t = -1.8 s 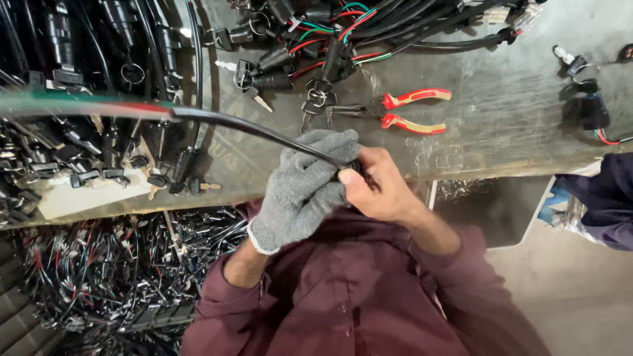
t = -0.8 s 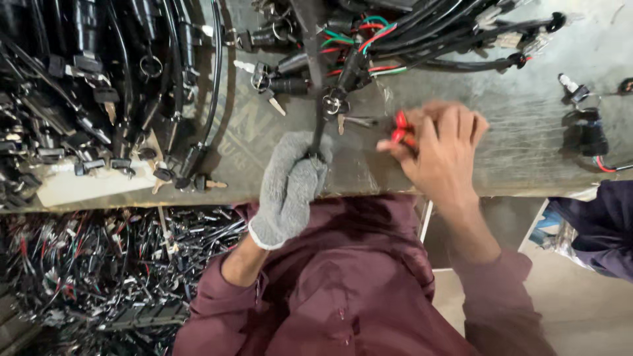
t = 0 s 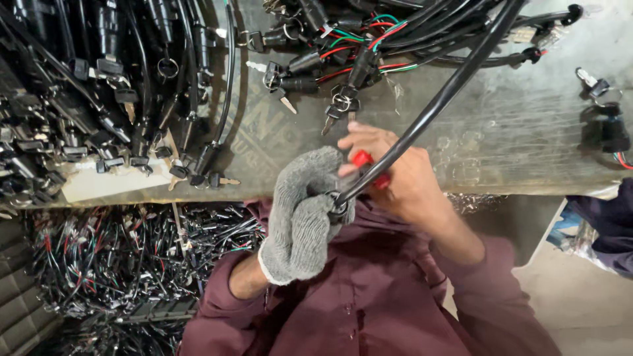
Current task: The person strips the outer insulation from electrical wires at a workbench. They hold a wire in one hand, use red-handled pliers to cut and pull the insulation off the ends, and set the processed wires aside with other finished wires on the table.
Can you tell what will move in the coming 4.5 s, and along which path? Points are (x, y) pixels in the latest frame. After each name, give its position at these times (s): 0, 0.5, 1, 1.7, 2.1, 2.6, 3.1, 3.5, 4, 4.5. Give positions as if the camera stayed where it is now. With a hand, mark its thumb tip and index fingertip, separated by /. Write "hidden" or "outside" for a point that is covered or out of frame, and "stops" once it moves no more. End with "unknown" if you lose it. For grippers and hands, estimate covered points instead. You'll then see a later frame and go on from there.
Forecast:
red and yellow pliers: (370, 170) (384, 177) (377, 189) (365, 186) (381, 139) (406, 119) stops
black ignition switch cable: (415, 129) (395, 125) (413, 143) (434, 167) (291, 91) hidden hidden hidden hidden hidden
black ignition switch cable: hidden hidden hidden hidden hidden (387, 52) (438, 129) (314, 190) (437, 239) (311, 123)
left hand: (329, 218)/(325, 183) (342, 226)/(325, 163) (338, 204)/(330, 165) (350, 240)/(354, 175) (276, 169)/(245, 119) (333, 132)/(306, 70) (341, 176)/(352, 161) (253, 178)/(261, 153) (420, 267)/(411, 218) (317, 185)/(333, 160)
right hand: (342, 174)/(355, 155) (346, 172)/(373, 161) (352, 174)/(374, 171) (341, 181)/(360, 173) (357, 158)/(387, 119) (427, 49)/(407, 48) (365, 160)/(363, 155) (329, 210)/(328, 190) (609, 293)/(493, 285) (351, 177)/(321, 153)

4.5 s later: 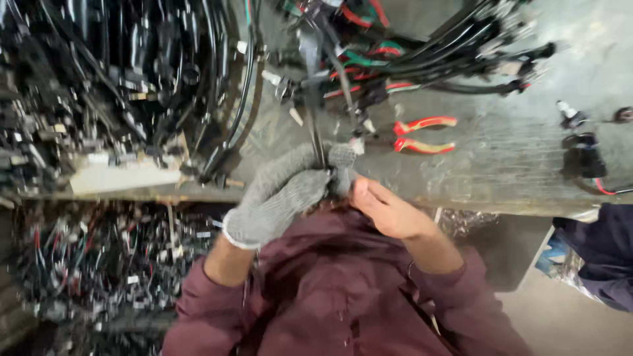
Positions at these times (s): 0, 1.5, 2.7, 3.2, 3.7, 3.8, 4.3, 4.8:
red and yellow pliers: (405, 136) (405, 136) (435, 183) (363, 182) (369, 192) (371, 193) (360, 201) (370, 199)
black ignition switch cable: (316, 133) (280, 163) (367, 126) (363, 143) (374, 141) (386, 146) (382, 142) (413, 168)
left hand: (319, 191)/(335, 170) (342, 222)/(350, 192) (338, 203)/(349, 171) (321, 234)/(320, 187) (343, 218)/(327, 166) (338, 213)/(321, 165) (314, 205)/(320, 158) (355, 236)/(355, 179)
right hand: (350, 186)/(323, 164) (338, 209)/(340, 215) (377, 185)/(381, 175) (351, 182)/(360, 163) (353, 192)/(359, 168) (357, 196)/(366, 175) (343, 208)/(363, 191) (353, 205)/(363, 187)

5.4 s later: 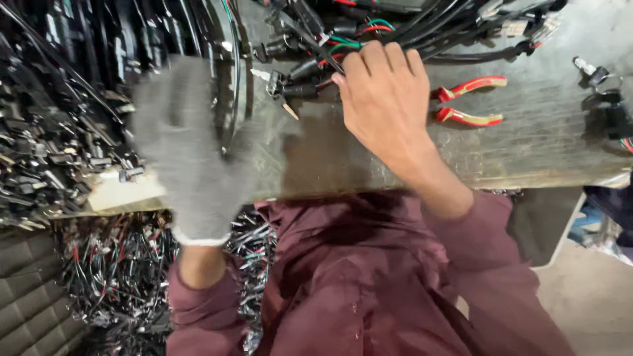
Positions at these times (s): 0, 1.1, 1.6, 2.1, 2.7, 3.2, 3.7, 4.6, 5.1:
black ignition switch cable: (321, 51) (327, 201) (372, 223) (410, 231) (307, 80) (251, 188) (261, 148) (307, 113) (315, 136)
left hand: (254, 113)/(180, 67) (308, 168)/(310, 147) (390, 223)/(393, 204) (412, 233)/(414, 194) (306, 114)/(320, 93) (310, 198)/(292, 169) (345, 193)/(323, 162) (349, 187)/(354, 150) (353, 186)/(356, 170)
right hand: (333, 85)/(357, 77) (328, 233)/(339, 222) (399, 225)/(363, 199) (586, 279)/(570, 260) (346, 133)/(332, 91) (349, 180)/(340, 151) (365, 189)/(347, 161) (352, 176)/(337, 170) (361, 188)/(353, 157)

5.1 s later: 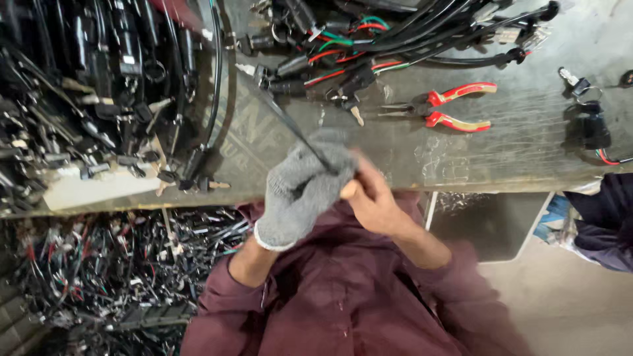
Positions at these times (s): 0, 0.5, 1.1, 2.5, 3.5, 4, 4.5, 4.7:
red and yellow pliers: (440, 108) (435, 122) (360, 179) (359, 186) (393, 119) stops
black ignition switch cable: (302, 136) (322, 99) (380, 135) (414, 172) hidden hidden hidden hidden
black ignition switch cable: hidden hidden hidden hidden (348, 75) (375, 165) (271, 171) (290, 173)
left hand: (338, 187)/(342, 171) (317, 180)/(326, 154) (294, 196)/(309, 192) (344, 247)/(366, 183) (323, 122)/(293, 64) (313, 166)/(317, 150) (275, 190)/(294, 171) (335, 188)/(344, 185)
right hand: (345, 187)/(337, 155) (410, 131)/(447, 103) (331, 175)/(352, 158) (330, 189)/(349, 172) (381, 75)/(364, 68) (376, 182)/(343, 186) (318, 191)/(335, 180) (366, 175)/(375, 137)

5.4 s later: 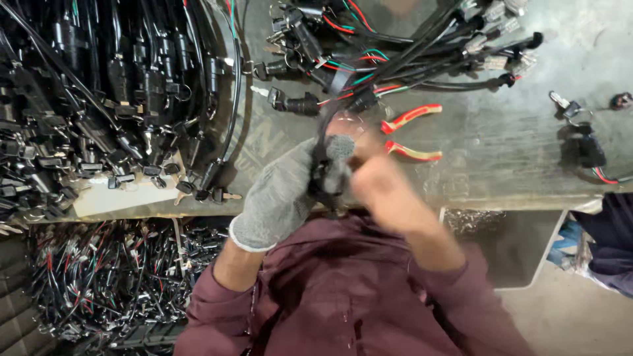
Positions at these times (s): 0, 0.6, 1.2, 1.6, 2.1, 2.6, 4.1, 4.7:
red and yellow pliers: (396, 136) (396, 136) (396, 136) (396, 136) (396, 136) (396, 136) (369, 186) (377, 188)
black ignition switch cable: (324, 124) (272, 205) (287, 132) (292, 143) (285, 214) (284, 120) (362, 125) (385, 128)
left hand: (299, 175)/(334, 153) (336, 200)/(309, 158) (349, 216)/(334, 171) (349, 203)/(339, 173) (339, 252)/(344, 234) (309, 188)/(309, 162) (346, 210)/(322, 165) (353, 198)/(339, 154)
right hand: (410, 120)/(408, 93) (359, 193)/(350, 172) (353, 192)/(350, 180) (358, 198)/(358, 200) (337, 226)/(330, 219) (340, 189)/(352, 154) (361, 191)/(366, 169) (370, 190)/(380, 179)

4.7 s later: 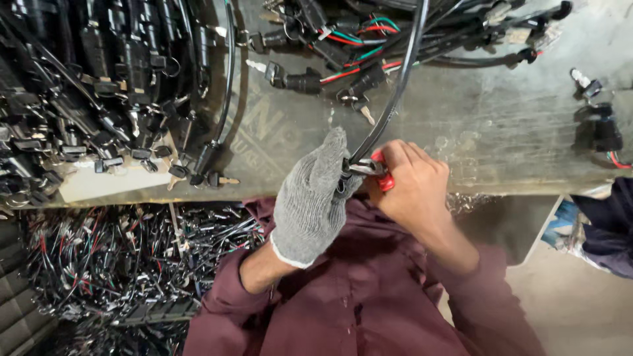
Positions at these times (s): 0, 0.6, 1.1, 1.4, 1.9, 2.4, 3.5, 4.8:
red and yellow pliers: (380, 171) (376, 168) (377, 139) (384, 134) (398, 124) (417, 110) stops
black ignition switch cable: (391, 107) (393, 97) (334, 105) hidden hidden hidden hidden hidden
black ignition switch cable: hidden hidden hidden hidden (376, 71) (409, 102) (411, 242) (257, 128)
left hand: (355, 181)/(341, 135) (354, 181)/(332, 123) (326, 169)/(303, 125) (258, 139)/(216, 77) (335, 116)/(319, 52) (320, 155)/(333, 147) (388, 244)/(393, 230) (329, 173)/(319, 144)
right hand: (371, 172)/(382, 161) (361, 171)/(377, 156) (357, 145)/(378, 121) (386, 74)/(381, 45) (390, 76)/(384, 69) (371, 145)/(353, 156) (552, 265)/(487, 275) (351, 177)/(349, 151)

